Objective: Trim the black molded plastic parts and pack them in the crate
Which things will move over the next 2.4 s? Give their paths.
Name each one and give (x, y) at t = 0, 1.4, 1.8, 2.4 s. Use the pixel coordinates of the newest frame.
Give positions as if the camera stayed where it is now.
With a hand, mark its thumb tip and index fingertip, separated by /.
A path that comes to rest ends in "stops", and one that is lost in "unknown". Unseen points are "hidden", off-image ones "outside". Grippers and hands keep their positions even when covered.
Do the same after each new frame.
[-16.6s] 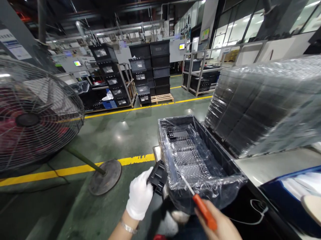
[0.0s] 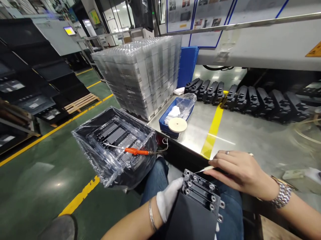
black molded plastic part: hidden (172, 194) (174, 191) (177, 187)
white-handled trimming knife: (208, 169) (205, 175) (192, 180) (197, 175)
right hand: (205, 170)/(209, 172) (216, 189)/(206, 179) (202, 189)/(190, 181) (208, 187)/(197, 177)

